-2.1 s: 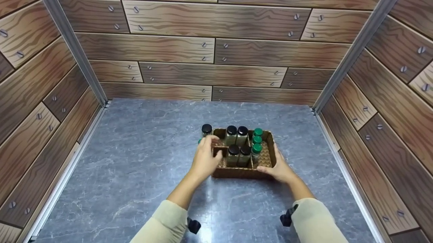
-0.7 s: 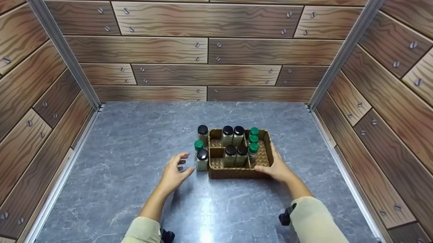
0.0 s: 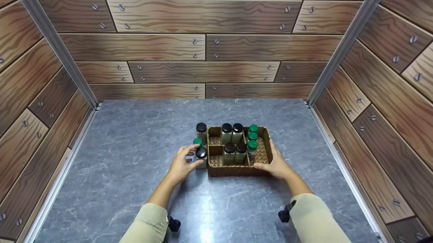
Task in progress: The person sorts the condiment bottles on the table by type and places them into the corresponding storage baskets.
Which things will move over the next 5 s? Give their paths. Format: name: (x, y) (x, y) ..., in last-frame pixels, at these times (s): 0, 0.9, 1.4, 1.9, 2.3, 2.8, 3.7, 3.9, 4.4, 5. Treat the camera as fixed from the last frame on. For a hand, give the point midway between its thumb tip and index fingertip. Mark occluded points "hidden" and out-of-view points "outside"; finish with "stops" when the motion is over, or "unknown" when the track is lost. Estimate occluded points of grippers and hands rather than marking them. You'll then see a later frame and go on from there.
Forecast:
black-capped shaker with pale contents: (201, 157) (202, 157) (202, 158) (201, 158) (198, 159) (196, 160) (194, 157) (193, 156) (190, 150) (192, 140)
left hand: (208, 155) (211, 155) (211, 155) (210, 157) (208, 160) (206, 160) (204, 156) (203, 154) (200, 149) (202, 139)

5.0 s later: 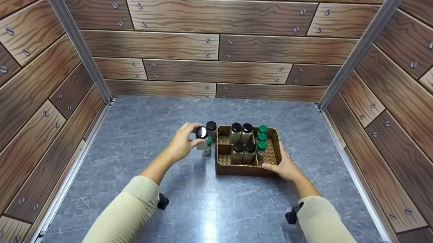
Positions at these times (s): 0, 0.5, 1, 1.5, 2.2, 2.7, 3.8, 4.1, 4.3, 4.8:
black-capped shaker with pale contents: (202, 138) (205, 131) (214, 128) (221, 129) (224, 131) stops
left hand: (211, 137) (215, 129) (224, 126) (230, 127) (232, 129) stops

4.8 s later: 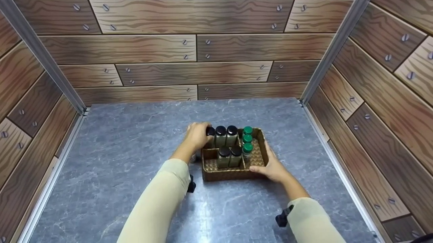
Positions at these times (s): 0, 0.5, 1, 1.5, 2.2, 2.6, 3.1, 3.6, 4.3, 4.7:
left hand: (218, 134) (218, 134) (219, 133) (213, 131) (204, 139) (201, 146) (201, 147) (201, 149) stops

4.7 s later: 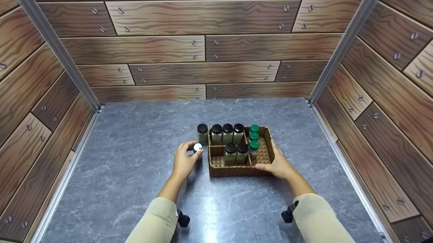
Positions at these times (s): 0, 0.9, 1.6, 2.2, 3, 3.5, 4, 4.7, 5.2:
green-capped spice bottle: (198, 150) (205, 141) (231, 139) (247, 141) (259, 149) (258, 154) (255, 155) stops
left hand: (207, 149) (214, 137) (240, 135) (256, 138) (268, 147) (267, 154) stops

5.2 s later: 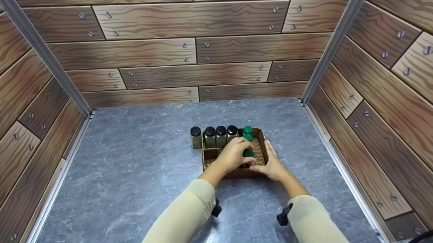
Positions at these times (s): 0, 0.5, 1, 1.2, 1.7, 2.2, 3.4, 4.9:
left hand: (260, 156) (251, 156) (232, 162) (227, 165) (214, 168) (203, 168) (201, 133) (205, 135)

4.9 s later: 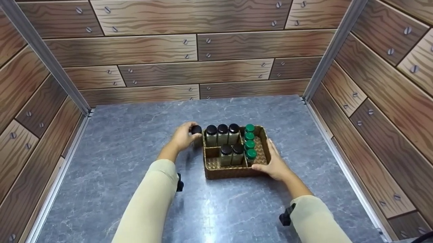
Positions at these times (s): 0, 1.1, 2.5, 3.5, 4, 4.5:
black-capped shaker with brown spice: (197, 135) (192, 143) (197, 153) (213, 156) stops
left hand: (206, 133) (201, 138) (205, 146) (224, 150) stops

